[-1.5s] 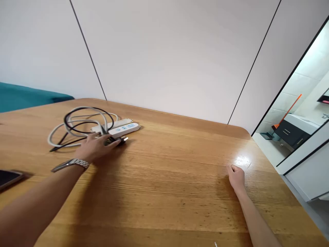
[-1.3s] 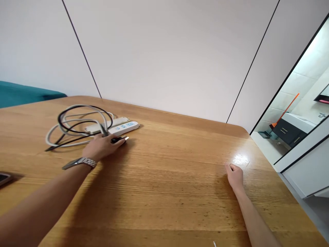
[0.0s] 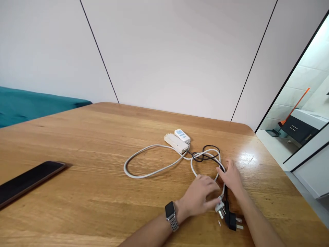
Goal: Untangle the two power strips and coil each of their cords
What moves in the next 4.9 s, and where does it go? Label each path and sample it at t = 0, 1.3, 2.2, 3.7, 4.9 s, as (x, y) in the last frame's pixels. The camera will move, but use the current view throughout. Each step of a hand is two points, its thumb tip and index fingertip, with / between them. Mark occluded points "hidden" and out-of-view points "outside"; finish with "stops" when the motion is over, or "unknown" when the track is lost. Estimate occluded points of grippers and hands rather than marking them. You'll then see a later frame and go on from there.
cream power strip with black cord: (176, 143) (176, 143) (175, 141) (180, 145) (185, 146)
left hand: (219, 202)/(220, 192) (229, 224)/(228, 192) (200, 152)/(203, 146) (199, 133)/(200, 135) (160, 159)/(169, 174)
right hand: (219, 167)/(224, 164) (225, 159)/(220, 162) (211, 171)/(206, 172) (225, 160)/(215, 158) (224, 157)/(218, 157)

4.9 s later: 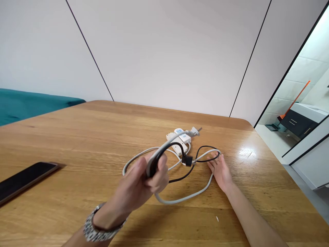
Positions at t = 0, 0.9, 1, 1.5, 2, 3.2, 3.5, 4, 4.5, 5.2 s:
cream power strip with black cord: (176, 143) (176, 144) (176, 144) (175, 144) (176, 144) (153, 138) (136, 133) (130, 128) (123, 133) (127, 141)
white power strip with blue sockets and grey cord: (182, 135) (181, 136) (181, 136) (174, 135) (179, 136) (179, 131) stops
left hand: (147, 158)/(160, 173) (163, 200)/(154, 221) (164, 204)/(156, 224) (225, 194)/(225, 209) (217, 175)/(219, 166) (167, 143)/(169, 133) (157, 133)/(154, 125) (145, 125)/(133, 121) (133, 122)/(127, 116) (135, 132)/(141, 126)
right hand: (222, 153)/(216, 153) (228, 150)/(218, 146) (224, 149)/(217, 145) (249, 186)/(236, 196) (288, 173)/(290, 192) (260, 164)/(252, 169) (264, 165)/(255, 164) (257, 171)/(260, 168) (262, 172)/(261, 171) (202, 161)/(202, 160)

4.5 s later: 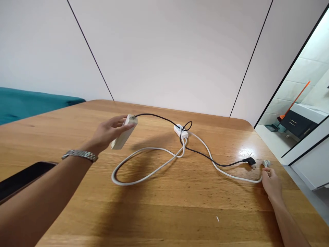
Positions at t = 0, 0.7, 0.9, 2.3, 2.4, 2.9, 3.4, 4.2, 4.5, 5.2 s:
cream power strip with black cord: (124, 132) (127, 140) (118, 153) (128, 138) (134, 145) (150, 156) (157, 157) (166, 163) (169, 165) (168, 158)
left hand: (134, 122)/(128, 116) (136, 132)/(142, 126) (140, 146)/(145, 141) unknown
right hand: (262, 172)/(261, 171) (203, 161)/(202, 160) (207, 155)/(206, 158) (224, 145)/(221, 143) (216, 143)/(212, 141) (184, 156)/(180, 155) (180, 160)/(175, 160) (182, 137)/(183, 141) (174, 133)/(183, 134) (188, 130)/(190, 135)

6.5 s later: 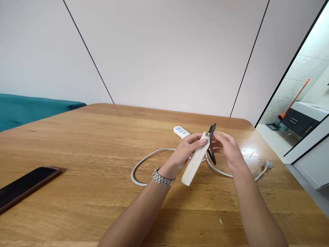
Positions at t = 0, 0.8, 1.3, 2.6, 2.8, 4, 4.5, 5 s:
cream power strip with black cord: (196, 159) (168, 157) (176, 177) hidden hidden (175, 176) (173, 177) (166, 178)
left hand: (207, 140)/(209, 140) (186, 136)/(181, 135) (195, 165)/(195, 154) (218, 166)/(236, 164) (209, 152)/(217, 153) unknown
right hand: (214, 133)/(212, 137) (231, 130)/(225, 127) (240, 130)/(237, 126) (222, 130)/(218, 132) (208, 134)/(204, 138) (190, 155)/(196, 154) unknown

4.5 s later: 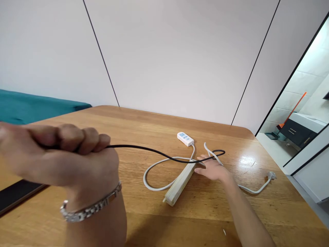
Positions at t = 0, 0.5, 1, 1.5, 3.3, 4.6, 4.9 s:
cream power strip with black cord: (179, 182) (180, 182) (182, 182) (182, 184) (179, 185) (162, 177) (162, 176)

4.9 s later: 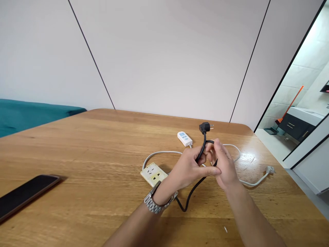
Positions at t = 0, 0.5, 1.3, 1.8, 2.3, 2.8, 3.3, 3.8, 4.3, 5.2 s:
cream power strip with black cord: (157, 178) (151, 177) (180, 167) (194, 164) (200, 164) (197, 167) (200, 184) (198, 180) (195, 182) (195, 183)
left hand: (220, 170)/(207, 161) (206, 152)/(194, 155) (125, 116)/(121, 137) (139, 123)/(143, 130) (145, 121)/(143, 138) (163, 143)/(160, 171) (158, 162)/(160, 192) (171, 155)/(170, 187) (178, 132)/(181, 145) (184, 147)/(195, 149)
right hand: (218, 139)/(207, 151) (210, 151)/(207, 158) (191, 157)/(198, 170) (201, 146)/(208, 160) (206, 144)/(210, 154) (200, 150)/(203, 158) (184, 172)/(186, 166) (208, 146)/(205, 149) (216, 144)/(211, 148) (219, 147)/(220, 158)

